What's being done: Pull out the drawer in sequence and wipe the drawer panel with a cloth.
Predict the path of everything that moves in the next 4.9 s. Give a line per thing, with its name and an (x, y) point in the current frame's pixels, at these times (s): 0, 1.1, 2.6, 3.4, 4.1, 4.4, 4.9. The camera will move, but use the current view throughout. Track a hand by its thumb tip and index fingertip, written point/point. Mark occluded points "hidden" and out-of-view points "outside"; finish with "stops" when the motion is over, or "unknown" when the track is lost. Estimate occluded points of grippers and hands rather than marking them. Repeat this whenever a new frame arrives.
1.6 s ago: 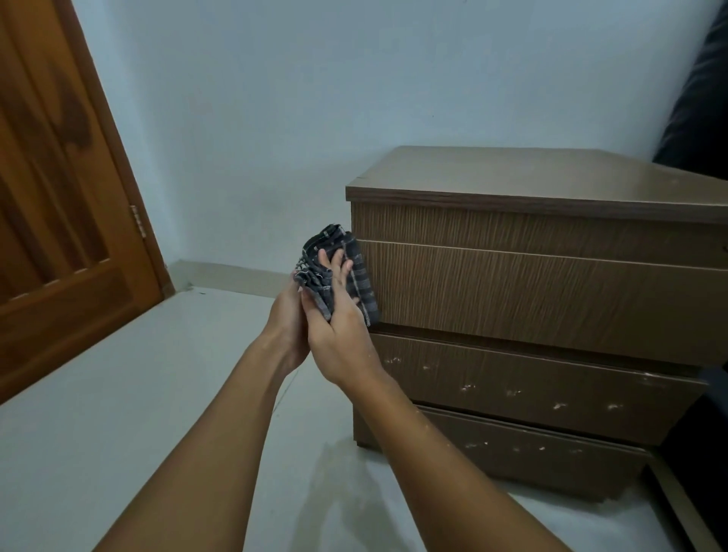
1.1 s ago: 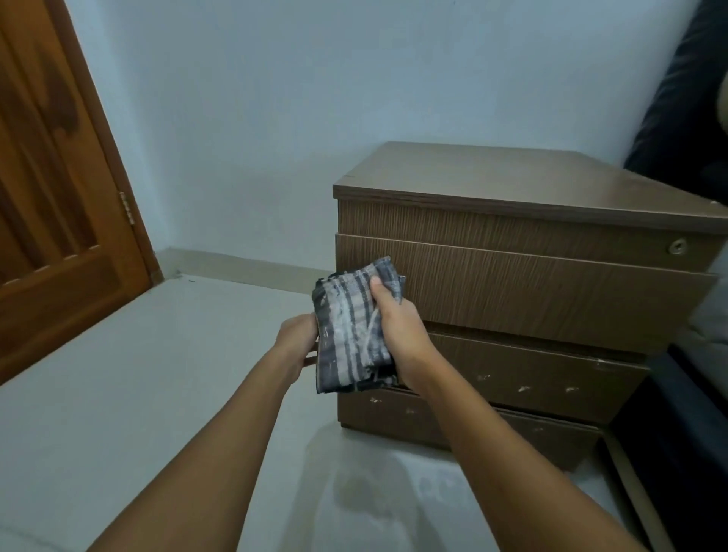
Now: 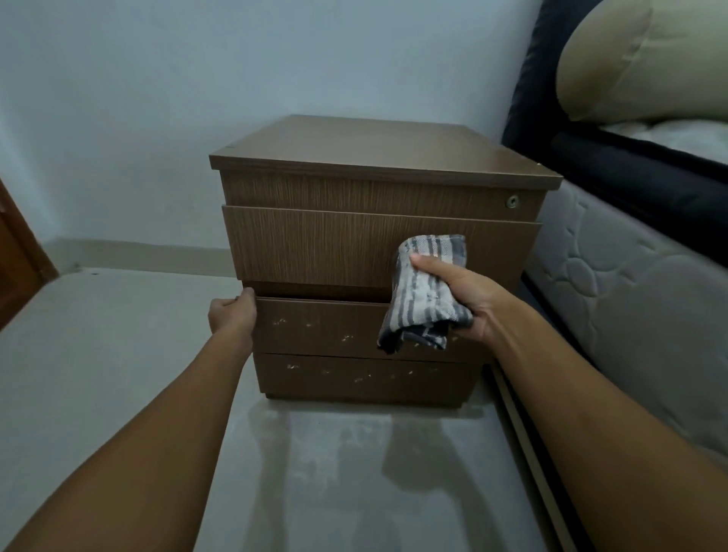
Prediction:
grey plaid cloth: (425, 291) (479, 321) (227, 307) (240, 300) (304, 333) (332, 342) (416, 324)
brown wood-grain drawer: (370, 331) (361, 344) (381, 347) (381, 347) (379, 337) (387, 328) (371, 325)
left hand: (247, 289)/(241, 300) (240, 304)/(234, 312) (205, 307)/(235, 316) (219, 316)/(233, 322) (240, 302)/(246, 308) (243, 299)/(241, 304) (265, 292)/(252, 298)
right hand: (406, 264)/(405, 276) (471, 328)/(479, 317) (226, 307)/(231, 307) (241, 275)/(243, 276) (322, 298)/(318, 301) (343, 312)/(343, 322) (403, 320)/(412, 325)

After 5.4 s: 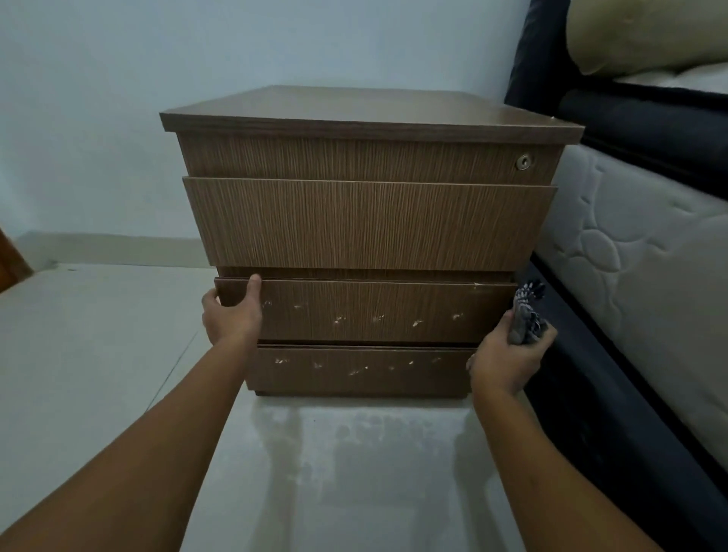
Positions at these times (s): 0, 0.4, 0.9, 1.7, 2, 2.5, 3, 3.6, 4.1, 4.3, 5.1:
grey plaid cloth: (523, 316) (493, 303) (407, 313) (239, 311) (212, 311) (256, 352) (328, 401) (383, 380) (471, 360) (463, 370) (326, 372)
brown wood-grain drawer: (364, 371) (364, 371) (364, 371) (364, 371) (364, 371) (364, 371) (366, 365) (356, 376) (360, 397) (358, 398) (376, 394)
left hand: (253, 273)/(221, 286) (255, 274)/(222, 283) (251, 274)/(226, 283) (161, 281)/(228, 298) (152, 283)/(219, 292) (208, 322)/(230, 334) (246, 339)/(238, 341) (247, 343)/(237, 349) (239, 361)/(226, 366) stops
right hand: (515, 314)/(531, 315) (466, 299)/(515, 294) (372, 313)/(425, 295) (201, 332)/(230, 285) (174, 330)/(193, 298) (261, 318)/(272, 328) (316, 354)/(317, 377) (364, 374)/(370, 375) (472, 385)/(477, 350) (454, 377)/(474, 354) (316, 378)/(331, 363)

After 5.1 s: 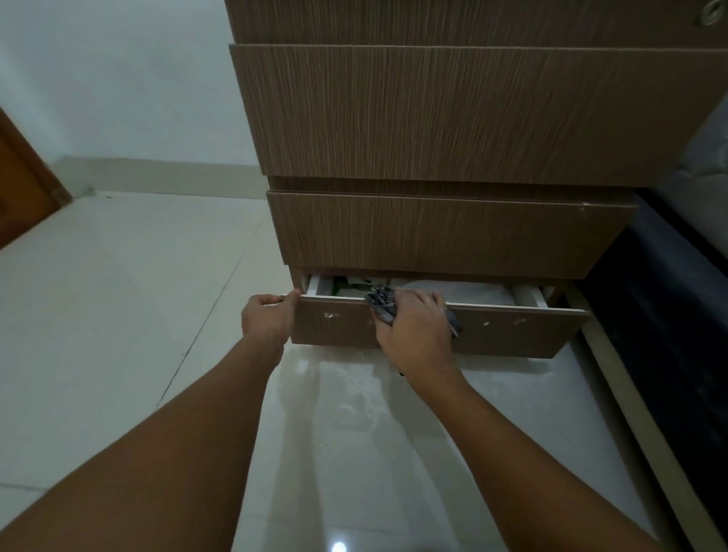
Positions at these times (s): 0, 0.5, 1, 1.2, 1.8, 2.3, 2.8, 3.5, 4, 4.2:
grey plaid cloth: (387, 304) (314, 298) (277, 289) (271, 294) (350, 331) (431, 354) (577, 332) (524, 310) (405, 303) (363, 300)
brown wood-grain drawer: (457, 328) (423, 329) (430, 328) (430, 328) (442, 330) (430, 307) (438, 308) (420, 307) (436, 307) (421, 306)
left hand: (295, 289)/(280, 298) (261, 291)/(288, 304) (233, 300)/(285, 305) (240, 304)/(284, 308) (291, 293)/(288, 309) (299, 275)/(300, 283) (311, 274)/(300, 275) (308, 276)/(289, 278) (309, 274)/(296, 280) (306, 273)/(295, 281)
right hand: (377, 309)/(391, 295) (305, 299)/(318, 292) (265, 283)/(277, 301) (257, 261)/(257, 288) (354, 304)/(342, 310) (430, 336)/(436, 336) (565, 330)/(573, 335) (483, 301)/(537, 298) (369, 302)/(415, 288) (326, 297)/(370, 280)

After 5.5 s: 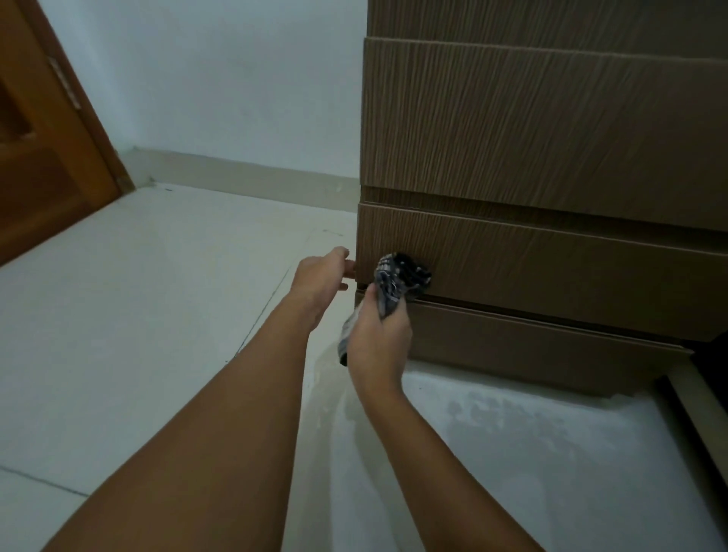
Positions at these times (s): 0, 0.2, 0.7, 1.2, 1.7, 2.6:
grey plaid cloth: (389, 288) (321, 301) (369, 236) (462, 325) (394, 321) (339, 342)
left hand: (345, 252)/(361, 269) (315, 256)/(332, 269) (314, 199)/(337, 211) (364, 296)/(357, 288) (345, 300)/(355, 291) (301, 307)/(327, 308)
right hand: (369, 285)/(372, 275) (321, 273)/(313, 275) (374, 174)/(362, 191) (474, 302)/(466, 285) (420, 326)/(410, 285) (343, 326)/(333, 304)

